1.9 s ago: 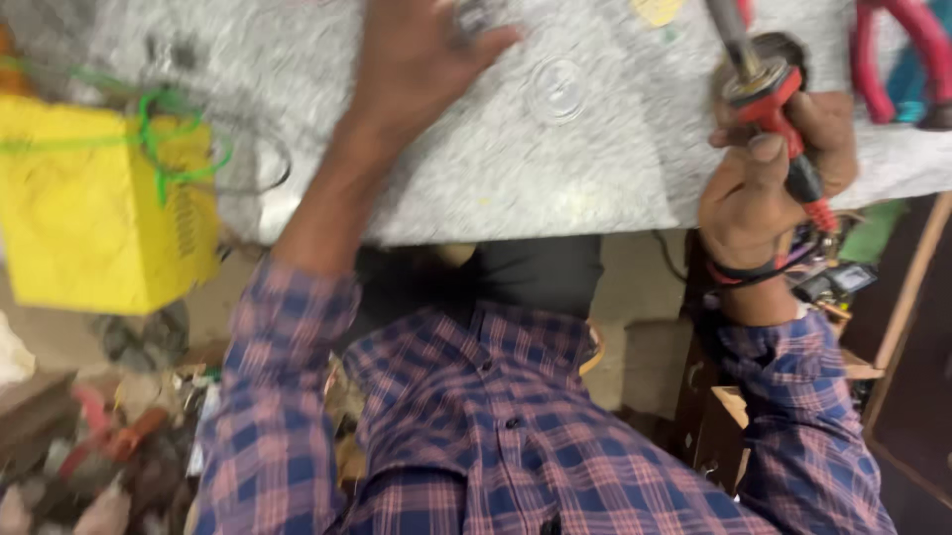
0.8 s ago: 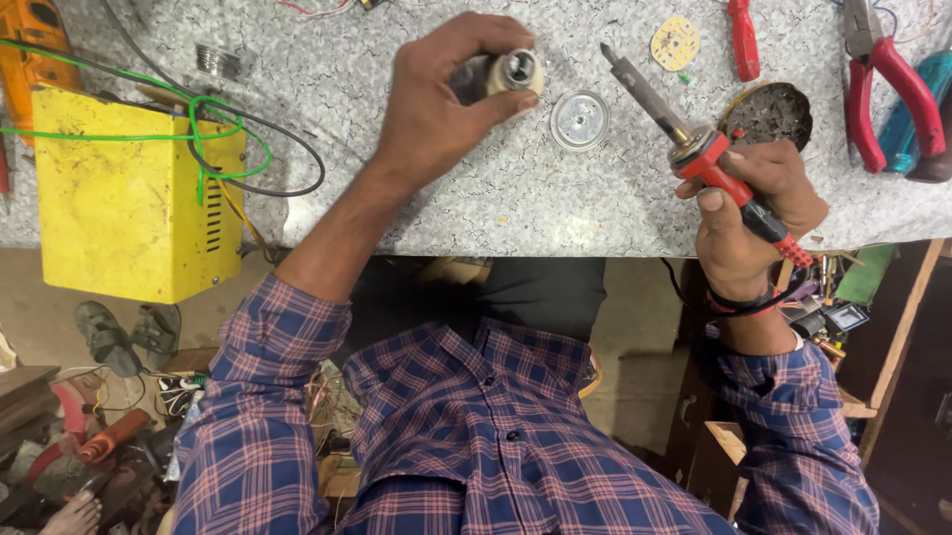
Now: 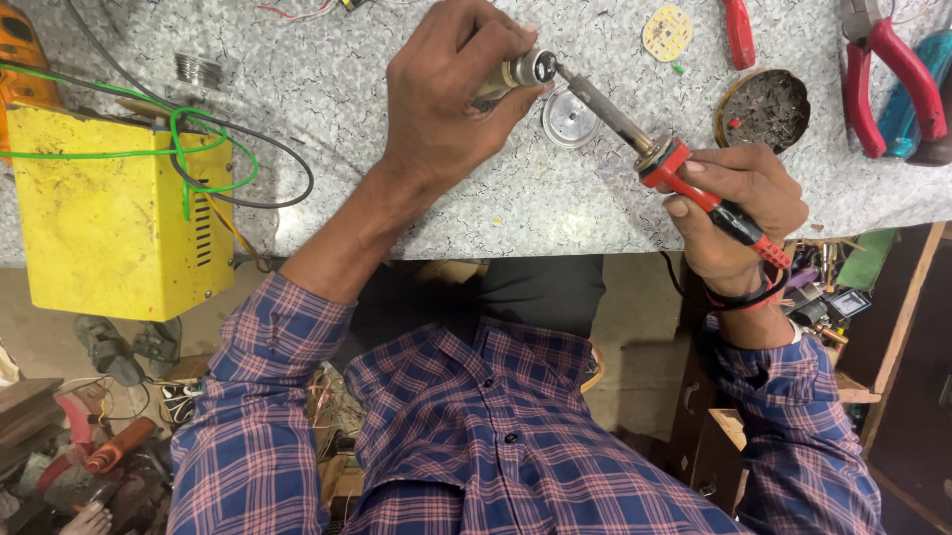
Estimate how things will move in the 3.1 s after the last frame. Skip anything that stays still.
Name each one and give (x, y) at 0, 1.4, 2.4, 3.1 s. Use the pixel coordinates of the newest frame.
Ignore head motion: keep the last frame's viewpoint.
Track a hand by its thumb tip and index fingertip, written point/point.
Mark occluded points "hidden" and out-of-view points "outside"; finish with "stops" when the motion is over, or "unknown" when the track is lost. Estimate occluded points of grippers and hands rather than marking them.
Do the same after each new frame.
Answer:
cream LED bulb housing with metal cap: (515, 74) (532, 40) stops
red and black soldering iron: (663, 162) (673, 135) (671, 141) (663, 138)
left hand: (547, 82)/(528, 49) (565, 68)/(550, 9) (564, 68)/(545, 13) (563, 73)/(546, 20)
right hand: (665, 195)/(691, 168) (676, 175)/(698, 142) (675, 178)/(695, 151) (662, 176)/(682, 146)

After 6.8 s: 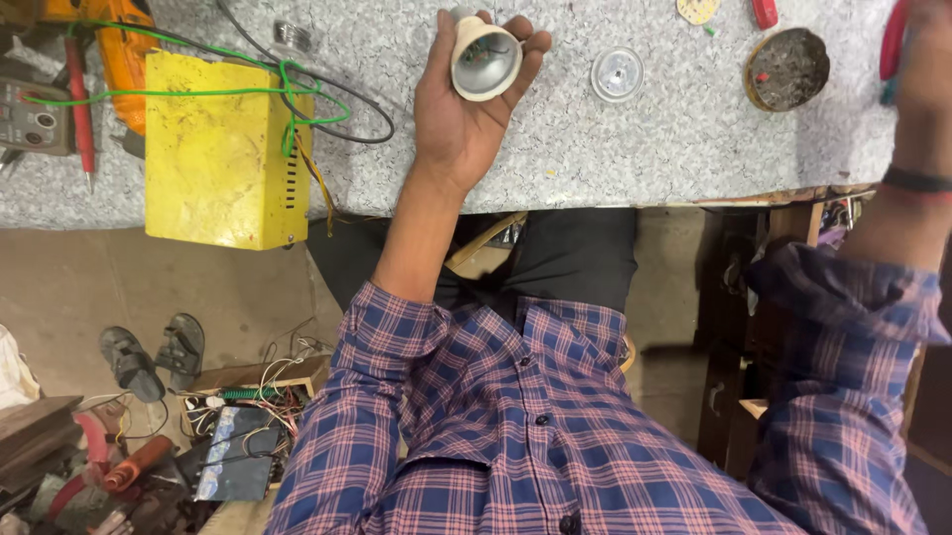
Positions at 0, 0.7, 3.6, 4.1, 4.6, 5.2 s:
cream LED bulb housing with metal cap: (485, 59) (485, 34) outside hidden hidden (535, 10)
red-handled needle-nose pliers: (895, 37) (542, 114) (529, 107) (564, 185) (682, 37) (690, 15)
left hand: (437, 19)/(489, 26) outside outside unknown
right hand: outside (529, 134)/(557, 155) (535, 166)/(538, 151) (549, 229)/(545, 219) (672, 74)/(698, 43) (564, 43)/(573, 17)

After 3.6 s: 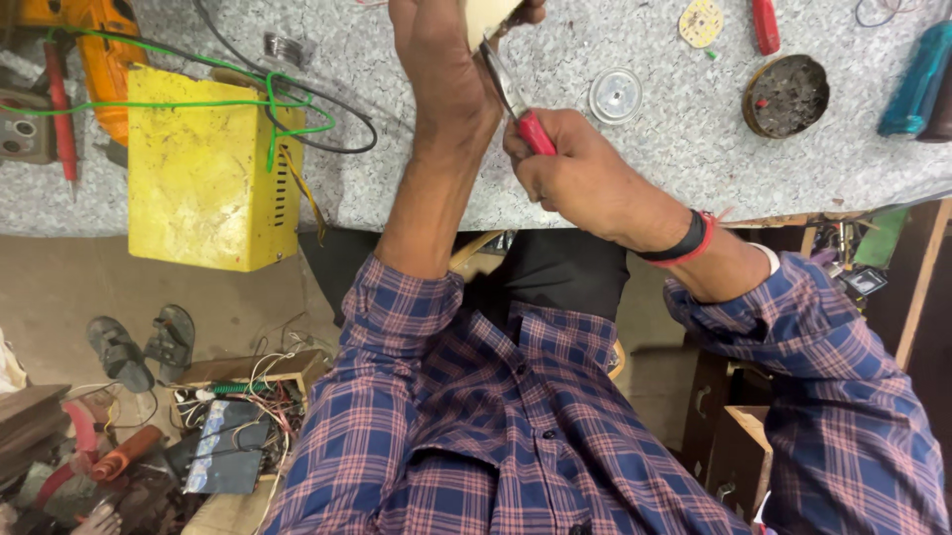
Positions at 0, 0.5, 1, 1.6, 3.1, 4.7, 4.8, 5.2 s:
cream LED bulb housing with metal cap: (488, 18) hidden hidden (534, 31) (532, 115) (511, 93) (506, 99) (518, 108)
red-handled needle-nose pliers: (525, 125) (559, 202) (684, 54) (689, 38) stops
right hand: (530, 184)/(533, 170) (542, 246)/(539, 236) (671, 92)/(699, 62) (563, 67)/(572, 43) (545, 136)/(545, 82) (571, 119)/(590, 76) (754, 110)/(786, 76) unknown

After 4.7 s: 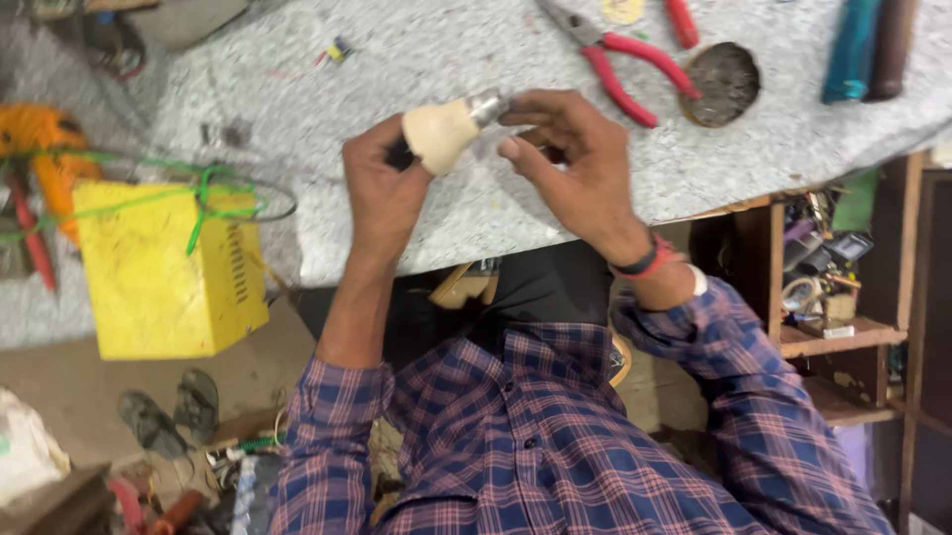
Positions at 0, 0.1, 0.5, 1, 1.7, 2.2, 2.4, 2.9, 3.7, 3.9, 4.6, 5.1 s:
cream LED bulb housing with metal cap: (448, 131) (444, 137) (460, 142) (457, 139) (467, 118) (471, 112) (477, 111) (430, 86) (428, 93) (429, 93) (430, 82) (426, 69)
red and black soldering iron: hidden hidden outside (917, 94) (795, 112) (792, 123) (715, 123) (609, 128) (603, 125) (606, 122) (602, 140) (602, 139)
left hand: (447, 143)/(444, 120) (447, 147)/(443, 126) (451, 155)/(456, 128) (449, 152)/(450, 126) (429, 104)/(443, 109) (448, 123)/(456, 93) (452, 123)/(455, 92) (418, 99)/(417, 70) (413, 105)/(418, 77) (412, 104)/(417, 75) (418, 76)/(437, 70) (408, 75)/(430, 53)
right hand: (508, 146)/(518, 103) (685, 106)/(706, 70) unknown

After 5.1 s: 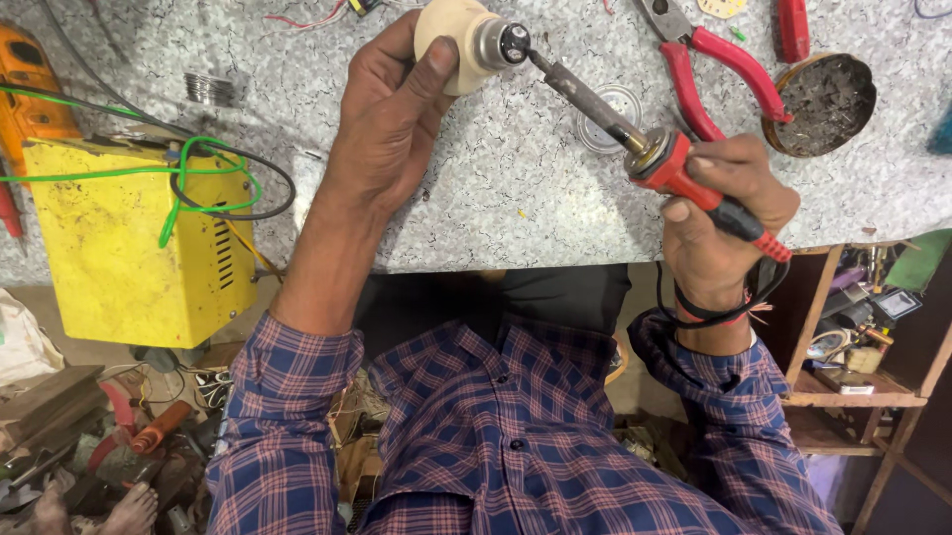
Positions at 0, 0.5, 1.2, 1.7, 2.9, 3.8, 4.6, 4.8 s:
cream LED bulb housing with metal cap: (467, 43) (462, 34) (467, 26) (468, 23) (478, 21) (512, 37) (506, 55) (507, 58)
red and black soldering iron: (660, 160) (647, 159) (665, 122) (676, 104) (687, 94) (718, 77) (715, 90) (713, 88)
left hand: (444, 50)/(474, 21) (443, 47)/(467, 22) (442, 40)/(465, 10) (446, 46)/(472, 13) (450, 38)/(478, 3) (474, 71)/(489, 26) (483, 81)/(490, 40) (491, 74)/(490, 51)
right hand: (670, 210)/(697, 170) (646, 211)/(675, 177) (688, 171)/(706, 129) (733, 123)/(702, 89) (743, 115)/(709, 83) (765, 109)/(748, 70) (760, 115)/(741, 77) (756, 117)/(738, 76)

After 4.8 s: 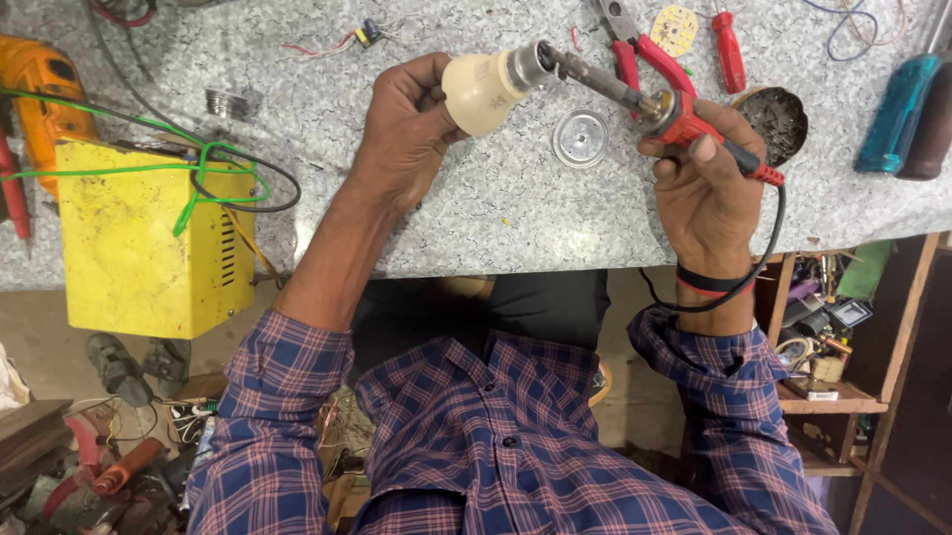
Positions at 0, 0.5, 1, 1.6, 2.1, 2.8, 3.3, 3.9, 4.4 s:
cream LED bulb housing with metal cap: (492, 86) (492, 84) (486, 80) (481, 72) (479, 70) (492, 74) stops
red and black soldering iron: (671, 116) (674, 117) (656, 133) (666, 134) (651, 151) (629, 152) (647, 156) (633, 160) (633, 167)
left hand: (479, 100)/(478, 81) (465, 85)/(478, 77) (398, 51)/(474, 70) (454, 70)/(482, 56) (452, 59)/(480, 57) (468, 55)/(493, 62) stops
right hand: (709, 139)/(692, 106) (715, 142)/(697, 116) (701, 154)/(686, 125) (707, 158)/(692, 130) (660, 195)/(677, 156) (632, 188)/(649, 160) (655, 197)/(675, 166) (630, 196)/(656, 173) (630, 202)/(656, 180)

